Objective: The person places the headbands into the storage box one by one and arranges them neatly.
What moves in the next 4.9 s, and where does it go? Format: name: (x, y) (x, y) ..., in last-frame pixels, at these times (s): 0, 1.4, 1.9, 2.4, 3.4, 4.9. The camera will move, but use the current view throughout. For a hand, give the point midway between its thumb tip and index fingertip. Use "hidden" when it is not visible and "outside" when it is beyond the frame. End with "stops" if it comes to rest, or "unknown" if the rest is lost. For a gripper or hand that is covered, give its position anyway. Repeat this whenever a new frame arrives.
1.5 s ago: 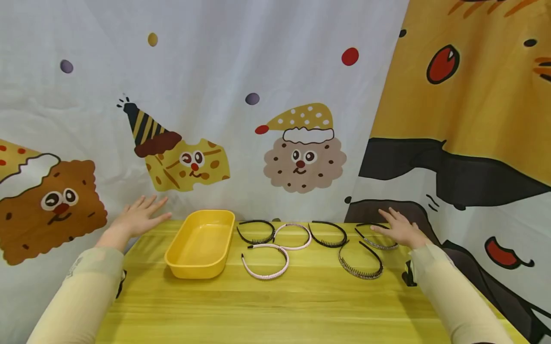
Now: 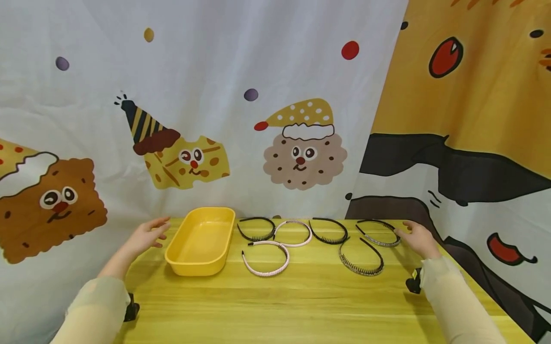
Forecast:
left hand: (170, 222) (173, 238) (172, 242) stops
right hand: (402, 226) (406, 238) (403, 241) (402, 241) (399, 242) (398, 236)

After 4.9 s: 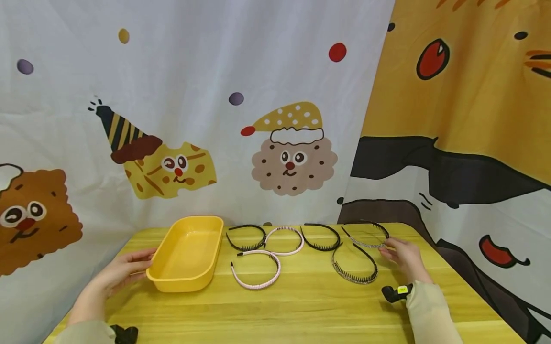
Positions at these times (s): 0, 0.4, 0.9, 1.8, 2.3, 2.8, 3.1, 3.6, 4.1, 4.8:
black headband with silver trim: (366, 234) (359, 228) (348, 225) (336, 225) (333, 225) (324, 221) (316, 221) (301, 222) (291, 223) (278, 224)
right hand: (391, 240) (386, 233) (374, 229) (362, 227) (358, 225) (348, 221) (341, 221) (325, 220) (314, 221) (302, 221)

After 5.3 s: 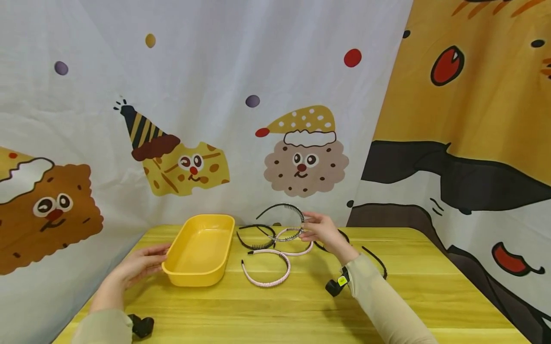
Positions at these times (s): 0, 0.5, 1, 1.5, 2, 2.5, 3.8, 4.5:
black headband with silver trim: (281, 222) (274, 223) (263, 224) (250, 226) (241, 222) (233, 220) (214, 222) (206, 231)
right hand: (304, 219) (297, 220) (285, 222) (273, 222) (263, 218) (255, 216) (237, 218) (227, 225)

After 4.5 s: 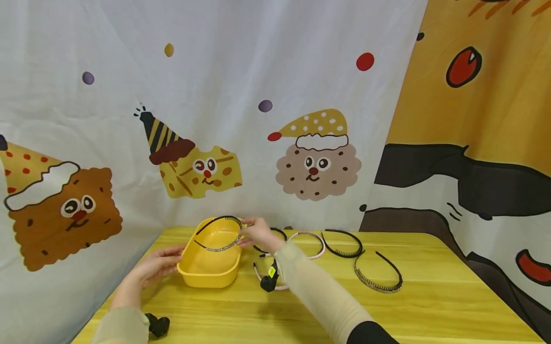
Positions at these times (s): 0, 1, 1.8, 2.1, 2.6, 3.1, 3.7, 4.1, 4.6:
black headband with silver trim: (219, 233) (219, 246) (217, 256) stops
right hand: (240, 227) (236, 237) (242, 232) (260, 239) (300, 253) (358, 255) (402, 264) (404, 276) (403, 279)

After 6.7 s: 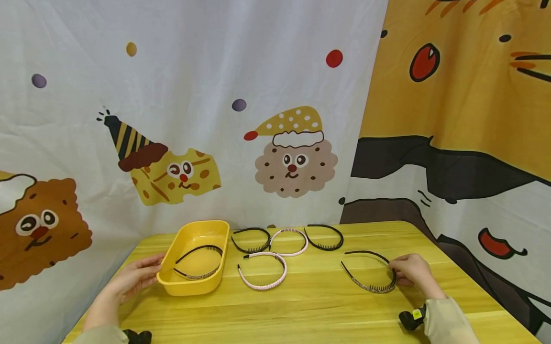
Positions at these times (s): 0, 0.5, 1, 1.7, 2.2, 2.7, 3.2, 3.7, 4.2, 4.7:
dark patterned toothed headband: (369, 271) (369, 270) (367, 269) (362, 269) (358, 261) (352, 252) (345, 249) (338, 245) (330, 240) (320, 237)
right hand: (394, 267) (394, 263) (392, 263) (386, 264) (383, 258) (376, 248) (368, 244) (360, 239) (353, 234) (343, 229)

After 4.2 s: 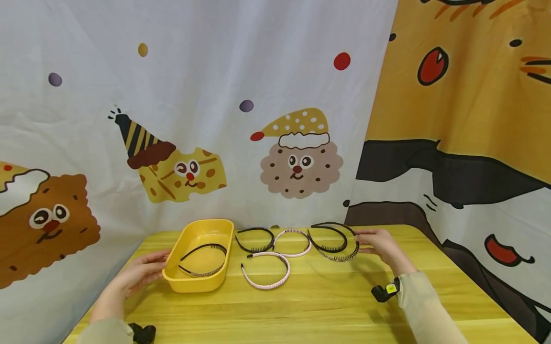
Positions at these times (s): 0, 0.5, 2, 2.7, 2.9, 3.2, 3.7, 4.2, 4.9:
dark patterned toothed headband: (334, 242) (324, 238) (291, 235) (280, 234) (276, 234) (269, 235) (259, 235) (248, 234) (233, 232)
right hand: (357, 236) (347, 231) (314, 227) (302, 227) (298, 226) (290, 225) (281, 226) (270, 225) (255, 222)

